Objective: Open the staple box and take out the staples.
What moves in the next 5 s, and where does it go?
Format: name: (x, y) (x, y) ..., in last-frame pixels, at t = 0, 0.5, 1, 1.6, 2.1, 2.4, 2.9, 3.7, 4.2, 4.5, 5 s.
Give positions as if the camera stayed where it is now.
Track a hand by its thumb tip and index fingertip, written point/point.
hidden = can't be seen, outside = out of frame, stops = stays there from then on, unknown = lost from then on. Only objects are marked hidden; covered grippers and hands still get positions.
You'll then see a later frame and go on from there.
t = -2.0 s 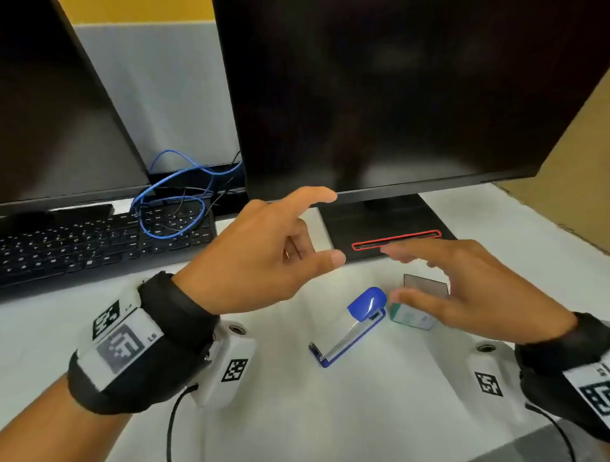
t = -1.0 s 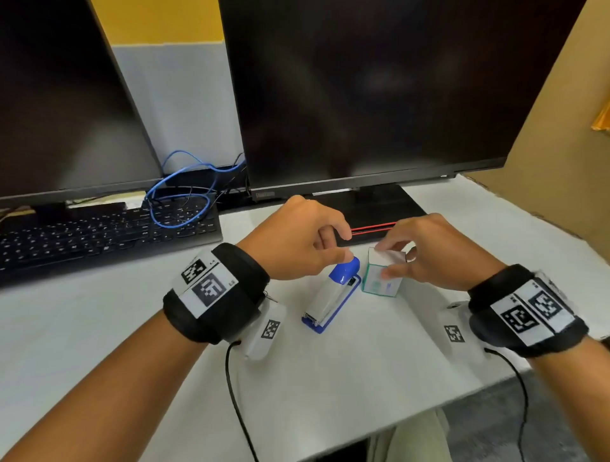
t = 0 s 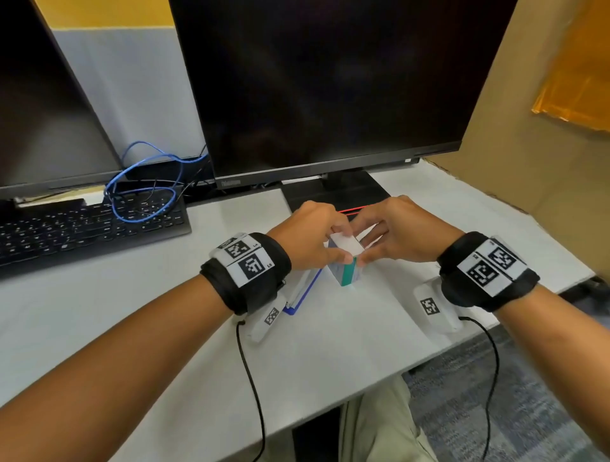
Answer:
white and teal staple box: (345, 261) (345, 262) (340, 263) (341, 257) (341, 264) (341, 263) (335, 247) (325, 242) (343, 263) (329, 228) (339, 222)
left hand: (353, 257)/(351, 234) (353, 259)/(353, 238) (351, 260)/(347, 238) (353, 256)/(351, 223) (347, 259)/(333, 237) (340, 259)/(330, 236) (343, 270)/(341, 231) (336, 260)/(330, 224) (344, 262)/(330, 229) (338, 259)/(332, 208) (332, 242)/(340, 202)
right hand: (357, 264)/(346, 236) (354, 263)/(349, 233) (353, 261)/(345, 232) (354, 262)/(344, 236) (344, 252)/(339, 244) (350, 264)/(342, 244) (338, 257)/(331, 251) (332, 257)/(331, 244) (336, 255)/(336, 247) (333, 235)/(330, 216) (348, 211)/(330, 213)

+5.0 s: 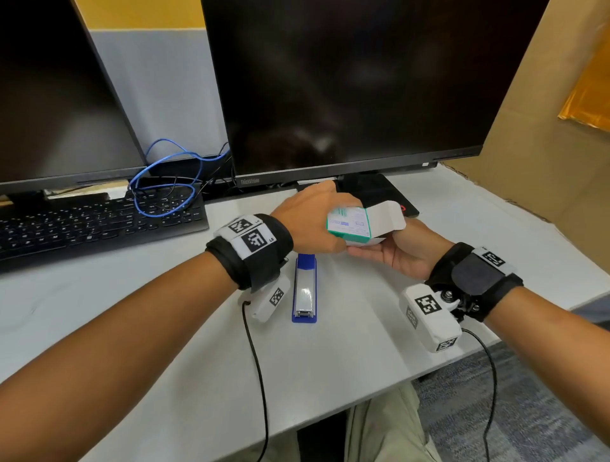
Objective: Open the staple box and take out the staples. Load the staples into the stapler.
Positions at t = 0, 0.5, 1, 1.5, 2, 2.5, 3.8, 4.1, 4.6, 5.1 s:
white and teal staple box: (357, 224) (356, 234) (353, 234) (352, 239) (349, 237) (344, 224) (249, 259) (245, 257) (237, 255) (237, 255)
silver strip of staples: hidden hidden hidden hidden hidden hidden (341, 237) (352, 252) (352, 251) hidden
left hand: (349, 243)/(358, 203) (349, 253)/(353, 218) (346, 249)/(348, 218) (349, 256)/(350, 222) (350, 260)/(349, 218) (352, 253)/(348, 199) (265, 252)/(261, 223) (287, 236)/(280, 215) (322, 295)/(296, 278) (307, 282)/(306, 266)
right hand: (366, 213)/(347, 214) (356, 233)/(343, 229) (356, 240)/(342, 233) (358, 239)/(343, 233) (355, 240)/(346, 227) (354, 223)/(350, 214) (335, 238)/(334, 234) (341, 237)/(340, 241) (342, 252)/(338, 245) (340, 264)/(340, 254)

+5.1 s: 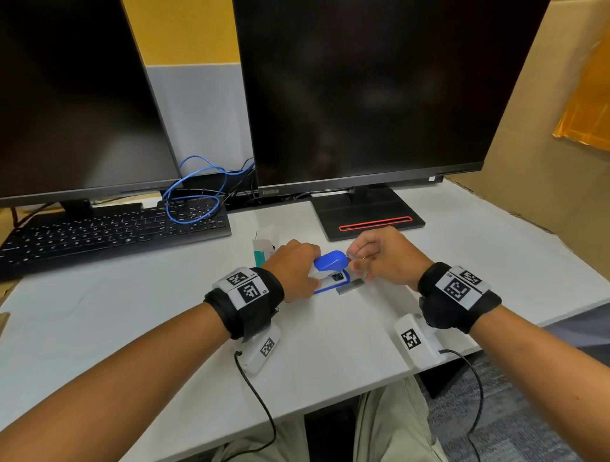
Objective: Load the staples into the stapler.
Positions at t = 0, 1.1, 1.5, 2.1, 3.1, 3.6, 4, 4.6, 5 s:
blue and white stapler: (324, 273) (317, 275) (315, 280) (311, 286) (316, 287) (327, 287) stops
silver strip of staples: hidden (344, 267) (345, 268) (347, 271) (351, 269) (352, 270) (350, 260) (336, 275) (336, 277)
left hand: (321, 281)/(319, 267) (313, 272)/(307, 251) (304, 273)/(297, 248) (282, 284)/(275, 268) (274, 300)/(262, 288) (318, 295)/(321, 276) (315, 287)/(323, 277) (318, 287)/(323, 276) (315, 286)/(330, 266)
right hand: (351, 265)/(351, 257) (340, 278)/(340, 270) (341, 279)/(341, 269) (344, 280)/(344, 271) (349, 276)/(346, 269) (350, 281)/(347, 272) (353, 271)/(345, 261) (340, 284)/(338, 275) (341, 285)/(337, 277)

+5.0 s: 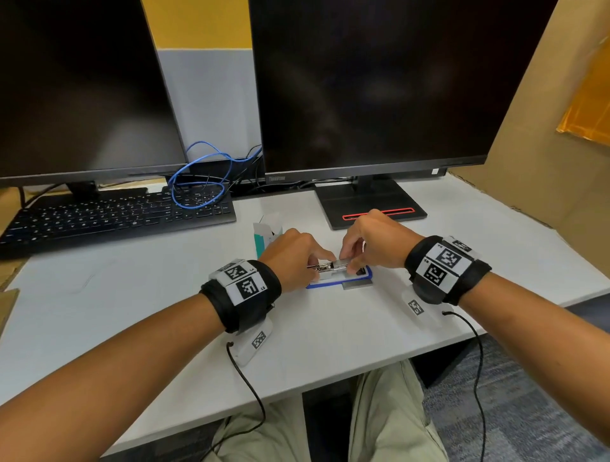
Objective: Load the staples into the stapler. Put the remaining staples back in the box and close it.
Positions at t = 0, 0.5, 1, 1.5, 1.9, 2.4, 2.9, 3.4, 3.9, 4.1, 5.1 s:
white and teal staple box: (267, 236) (267, 236) (267, 236) (267, 236) (267, 236) (267, 236) (267, 236) (279, 240) (289, 248) (290, 248) (284, 246)
blue and white stapler: (335, 274) (336, 275) (327, 273) (326, 270) (330, 267) (344, 262) (339, 264) (330, 267) stops
silver strip of staples: (356, 285) (356, 285) (356, 285) (356, 285) (356, 285) (356, 285) (356, 285) (337, 260) (319, 236) (302, 228) hidden
left hand: (319, 271)/(334, 252) (320, 270)/(334, 255) (282, 290)/(273, 276) (278, 275)/(276, 267) (310, 252)/(306, 221) (351, 254)/(349, 233) (351, 249)/(341, 227) (272, 231)/(265, 226) (286, 234)/(280, 227) (284, 218)/(282, 223) (273, 210)/(279, 219)
right hand: (344, 271)/(341, 263) (354, 269)/(349, 263) (354, 265)/(346, 254) (352, 265)/(350, 255) (355, 266)/(352, 258) (364, 270)/(362, 258) (362, 282)/(370, 276) (354, 279)/(354, 278) (323, 240)/(322, 237) (309, 229)/(306, 223) (294, 226)/(282, 218)

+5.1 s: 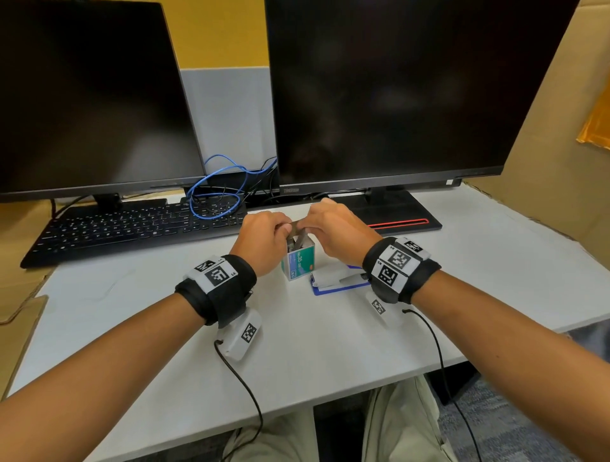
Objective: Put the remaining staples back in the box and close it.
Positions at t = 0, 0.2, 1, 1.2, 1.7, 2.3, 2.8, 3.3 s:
white and teal staple box: (298, 257) (300, 260) (300, 260) (303, 260) (305, 257) (304, 258) (303, 259) (316, 261)
blue and white stapler: (341, 279) (341, 279) (341, 279) (341, 279) (341, 279) (343, 277) (358, 272) (357, 270)
left hand: (288, 221)/(293, 230) (288, 219)/(295, 225) (299, 241)/(296, 217) (311, 246)/(306, 229) (299, 237)/(300, 234) (306, 253)/(303, 244) (291, 256)/(298, 252) (308, 257)/(311, 249)
right hand: (307, 237)/(296, 229) (299, 241)/(292, 237) (310, 241)/(311, 233) (315, 248)/(321, 227) (320, 245)/(319, 236) (328, 264)/(333, 255) (358, 270)/(354, 250) (339, 251)/(350, 249)

